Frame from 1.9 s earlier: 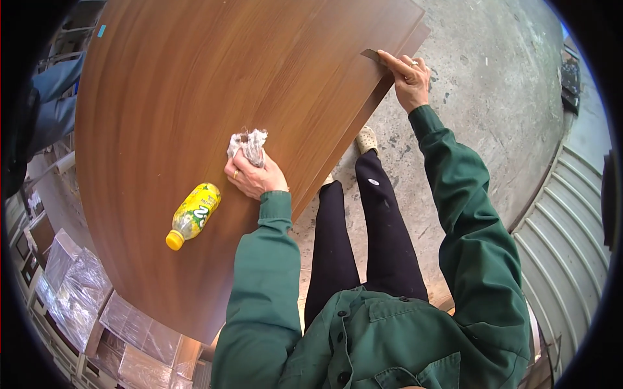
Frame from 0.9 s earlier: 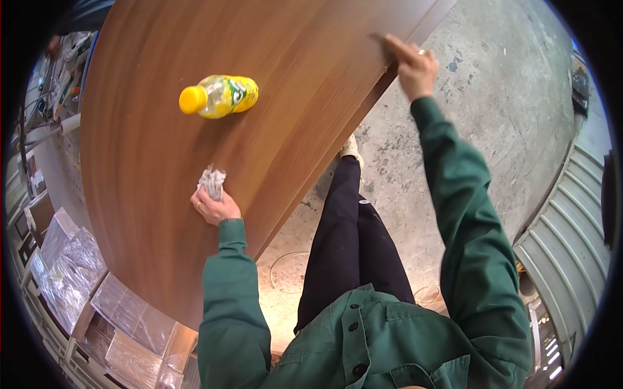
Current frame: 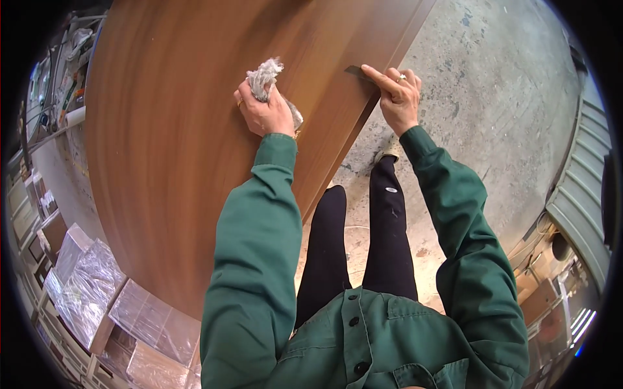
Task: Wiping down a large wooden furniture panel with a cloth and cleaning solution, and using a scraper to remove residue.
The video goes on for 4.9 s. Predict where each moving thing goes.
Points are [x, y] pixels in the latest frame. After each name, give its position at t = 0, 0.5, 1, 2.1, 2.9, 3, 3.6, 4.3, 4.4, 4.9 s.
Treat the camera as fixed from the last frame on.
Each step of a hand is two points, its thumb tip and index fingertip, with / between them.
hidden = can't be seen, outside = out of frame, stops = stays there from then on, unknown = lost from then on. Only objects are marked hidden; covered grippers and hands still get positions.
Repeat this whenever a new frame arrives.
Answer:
crumpled white cloth: [264, 80] [199, 253] [196, 255] [206, 263] [194, 295] [195, 296] hidden hidden hidden hidden
flat metal scraper blade: [354, 71] [299, 181] [304, 163] [248, 292] [245, 302] [243, 304] [234, 329] [252, 325] [252, 326] [242, 329]
left hand: [266, 83]/[250, 82] [201, 257]/[191, 255] [201, 255]/[193, 256] [206, 264]/[200, 259] [198, 296]/[193, 297] [198, 295]/[193, 297] [197, 301]/[191, 300] stops
right hand: [383, 84]/[365, 68] [330, 191]/[308, 178] [332, 175]/[310, 167] [265, 296]/[251, 295] [258, 305]/[245, 306] [257, 308]/[244, 308] [246, 332]/[236, 330] [252, 330]/[252, 327] [250, 329]/[251, 327] [241, 330]/[244, 329]

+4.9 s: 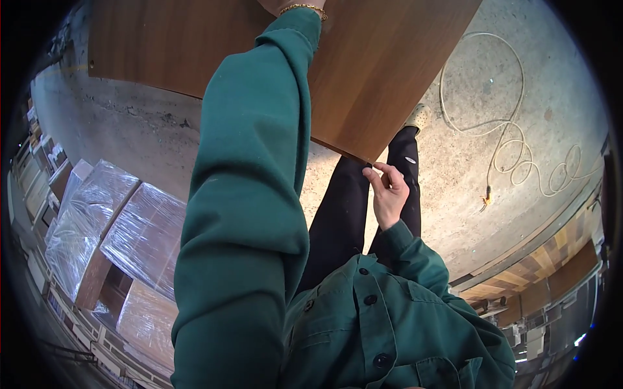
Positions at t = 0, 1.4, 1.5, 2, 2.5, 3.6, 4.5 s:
crumpled white cloth: hidden outside outside outside [378, 120] hidden hidden
flat metal scraper blade: [372, 167] hidden hidden [459, 165] [488, 156] [546, 55] hidden
left hand: outside outside outside outside [379, 137]/[393, 113] unknown
right hand: [368, 171]/[375, 168] [379, 165]/[380, 168] [396, 161]/[391, 167] [443, 159]/[441, 168] [476, 157]/[472, 158] [538, 59]/[538, 63] unknown

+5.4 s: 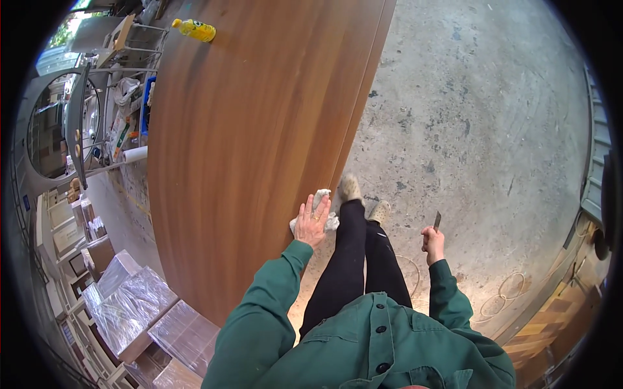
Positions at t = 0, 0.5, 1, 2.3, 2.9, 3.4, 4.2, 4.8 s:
crumpled white cloth: [321, 210] [355, 107] [369, 71] [319, 206] [276, 212] [279, 146] outside outside
flat metal scraper blade: [437, 221] [450, 169] [461, 136] [299, 102] [328, 68] [283, 98] hidden hidden
left hand: [318, 223]/[329, 199] [360, 118]/[366, 96] [373, 84]/[376, 61] [315, 177]/[306, 159] [250, 182]/[259, 185] [258, 151]/[252, 143] [242, 19]/[219, 43] [219, 27]/[203, 38]
right hand: [427, 229]/[424, 233] [442, 182]/[438, 187] [455, 151]/[451, 157] [337, 117]/[360, 132] [338, 81]/[347, 93] [296, 101]/[298, 93] outside outside

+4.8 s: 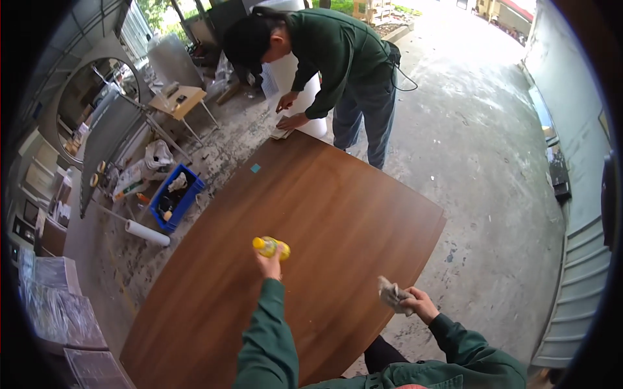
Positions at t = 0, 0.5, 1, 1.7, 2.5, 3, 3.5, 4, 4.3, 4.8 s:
crumpled white cloth: [393, 296] outside outside outside outside outside outside outside outside outside
yellow plastic bottle: [273, 249] outside outside hidden outside outside outside outside hidden hidden
left hand: [286, 245]/[268, 239] outside outside unknown
right hand: [404, 303]/[403, 298] outside outside outside outside outside outside outside outside outside

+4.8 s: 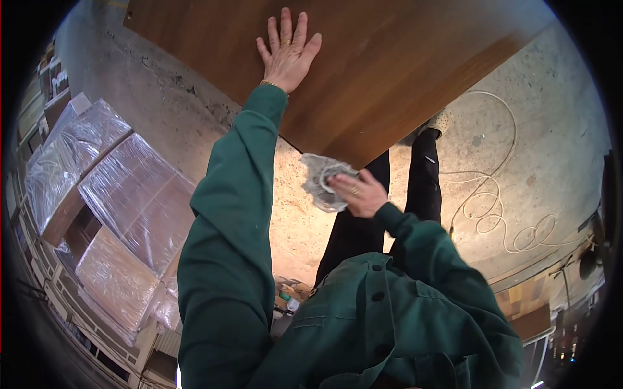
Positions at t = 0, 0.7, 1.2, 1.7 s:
crumpled white cloth: [326, 181] [385, 109] [312, 148] [241, 98]
left hand: [318, 42]/[301, 14] [323, 40]/[306, 14] [188, 54]/[237, 25] [221, 183]/[246, 162]
right hand: [355, 195]/[338, 182] [415, 135]/[406, 110] [340, 174]/[319, 153] [269, 122]/[252, 108]

